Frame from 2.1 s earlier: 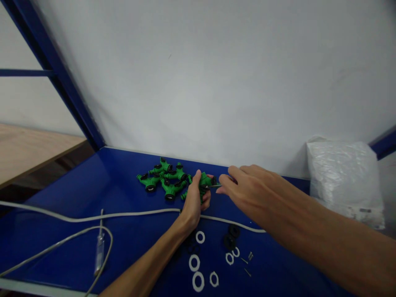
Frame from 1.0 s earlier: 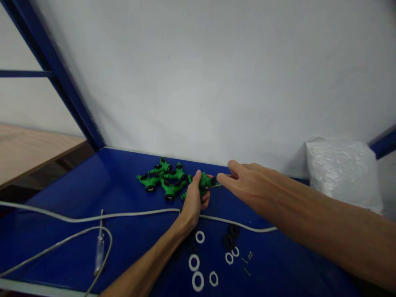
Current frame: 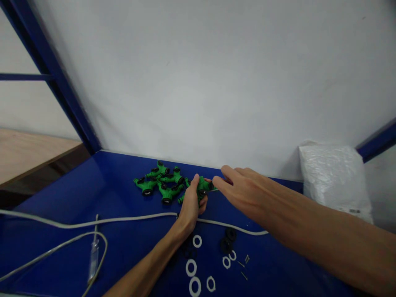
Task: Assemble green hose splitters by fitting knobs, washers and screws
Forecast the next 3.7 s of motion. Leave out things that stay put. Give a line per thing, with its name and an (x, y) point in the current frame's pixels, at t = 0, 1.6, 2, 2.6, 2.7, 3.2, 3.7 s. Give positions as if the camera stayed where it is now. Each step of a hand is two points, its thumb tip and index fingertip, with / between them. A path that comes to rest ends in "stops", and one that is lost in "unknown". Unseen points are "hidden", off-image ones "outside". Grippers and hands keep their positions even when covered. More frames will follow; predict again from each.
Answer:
green hose splitter: (202, 186) (197, 184) (199, 183) (208, 182) (212, 182) (209, 185) (209, 188)
screwdriver with red and clear handle: (216, 191) (212, 188) (213, 194) (235, 187) (235, 190) (236, 199) (236, 206)
left hand: (198, 175)/(210, 187) (195, 174)/(203, 185) (196, 173)/(203, 181) (209, 173)/(214, 185) (212, 172)/(216, 185) (207, 175)/(216, 186) (210, 178)/(216, 186)
right hand: (231, 192)/(219, 191) (222, 189)/(217, 193) (219, 205)/(218, 205) (244, 205)/(224, 191) (243, 199)/(228, 195) (241, 206)/(231, 199) (238, 206)/(237, 216)

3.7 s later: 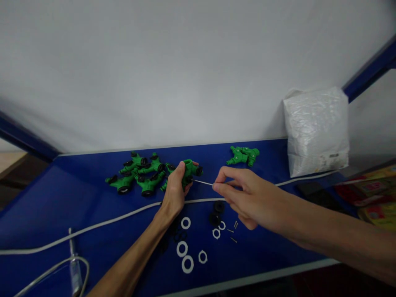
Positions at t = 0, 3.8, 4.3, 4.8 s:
green hose splitter: (188, 170) hidden (184, 166) (180, 166)
screwdriver with red and clear handle: (215, 185) (205, 185) (210, 187) (247, 214)
right hand: (218, 184)/(217, 195) (221, 193)/(198, 179) (215, 189)/(211, 196) (255, 219)/(243, 208)

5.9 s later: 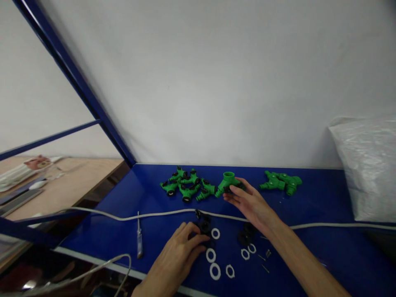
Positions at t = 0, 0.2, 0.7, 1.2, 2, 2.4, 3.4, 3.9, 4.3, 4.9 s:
green hose splitter: (228, 183) (235, 186) (240, 189) (238, 192) (227, 192) (227, 193) (228, 198) (230, 199) stops
small black O-ring: hidden hidden hidden hidden hidden (197, 225) (223, 181) (221, 183) (220, 187) (224, 188)
left hand: (202, 250)/(210, 244) (204, 245)/(209, 242) (204, 244)/(207, 248) (202, 244)/(210, 241) (205, 245)/(208, 243) (203, 225)/(204, 229) (221, 181)/(223, 180) (224, 183)/(223, 185) stops
right hand: (232, 188)/(234, 183) (235, 189)/(238, 189) (238, 185)/(236, 186) (238, 180)/(236, 182) (228, 179)/(223, 181) (228, 180)/(223, 181) (222, 184)/(217, 183) (223, 185)/(216, 186) (222, 187)/(216, 190) (225, 186)/(220, 194)

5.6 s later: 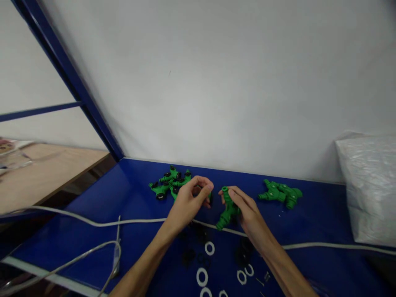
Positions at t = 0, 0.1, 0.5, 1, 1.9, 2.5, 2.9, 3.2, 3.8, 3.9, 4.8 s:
green hose splitter: (229, 208) (233, 205) (233, 201) (232, 197) (228, 196) (224, 204) (225, 205) (227, 205) (228, 206) (228, 206) (231, 209)
small black O-ring: hidden hidden hidden (202, 242) (220, 180) (225, 190) (225, 191) (226, 191) (227, 191) (227, 192) (229, 198)
left hand: (213, 189)/(211, 192) (209, 206)/(207, 213) (208, 266)/(208, 260) (205, 242)/(208, 249) (218, 177)/(221, 177) (226, 189)/(227, 188) (226, 191)/(227, 188) (225, 192)/(228, 191) (225, 192)/(227, 191) (225, 192)/(227, 194) (232, 192)/(226, 195)
right hand: (229, 190)/(222, 196) (235, 186)/(225, 190) (236, 189)/(233, 190) (236, 187)/(238, 189) (233, 189)/(234, 186) (224, 193)/(216, 192) (226, 194)/(215, 193) (225, 195)/(215, 194) (227, 197)/(219, 201) (228, 197)/(220, 202) (232, 201)/(228, 213)

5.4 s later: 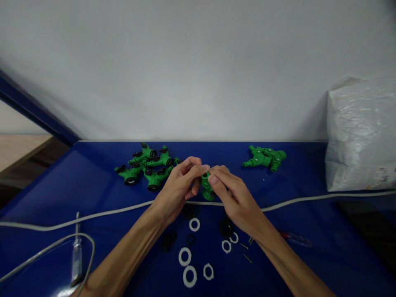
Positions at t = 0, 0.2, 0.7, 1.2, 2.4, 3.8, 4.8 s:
green hose splitter: (207, 186) (205, 184) (213, 178) (187, 160) (197, 163) (211, 163) (204, 161)
small black O-ring: (206, 176) (204, 172) (215, 158) hidden hidden hidden hidden
round white washer: (194, 224) (194, 224) (194, 224) (194, 226) (214, 184) (213, 172) hidden
left hand: (211, 165)/(202, 168) (207, 164)/(203, 164) (213, 168)/(220, 164) (179, 141)/(189, 148) (188, 147)/(198, 165) (216, 173)/(218, 163) (210, 168)/(197, 144)
right hand: (209, 178)/(205, 191) (207, 172)/(200, 182) (223, 162)/(219, 168) (198, 221)/(197, 223) (219, 177)/(214, 180) (216, 171)/(216, 156) (217, 177)/(215, 159)

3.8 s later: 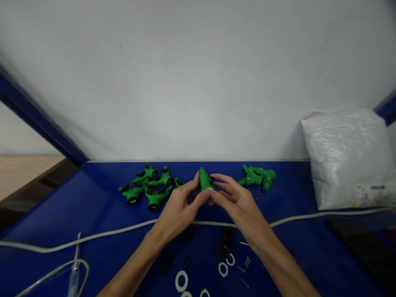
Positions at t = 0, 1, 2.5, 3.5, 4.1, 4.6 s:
green hose splitter: (205, 182) (200, 181) (198, 184) (196, 187) (195, 188) (197, 185)
black threaded adapter: (222, 249) (222, 249) (209, 189) (208, 190) (206, 191) (211, 192)
left hand: (210, 192)/(212, 183) (205, 187)/(195, 165) (199, 177)/(202, 177) (199, 177)/(194, 178) (197, 178)/(192, 177) (204, 184)/(200, 180)
right hand: (209, 190)/(210, 177) (210, 195)/(210, 179) (217, 198)/(202, 185) (222, 191)/(213, 191) (206, 200)/(207, 184) (205, 193)/(213, 209)

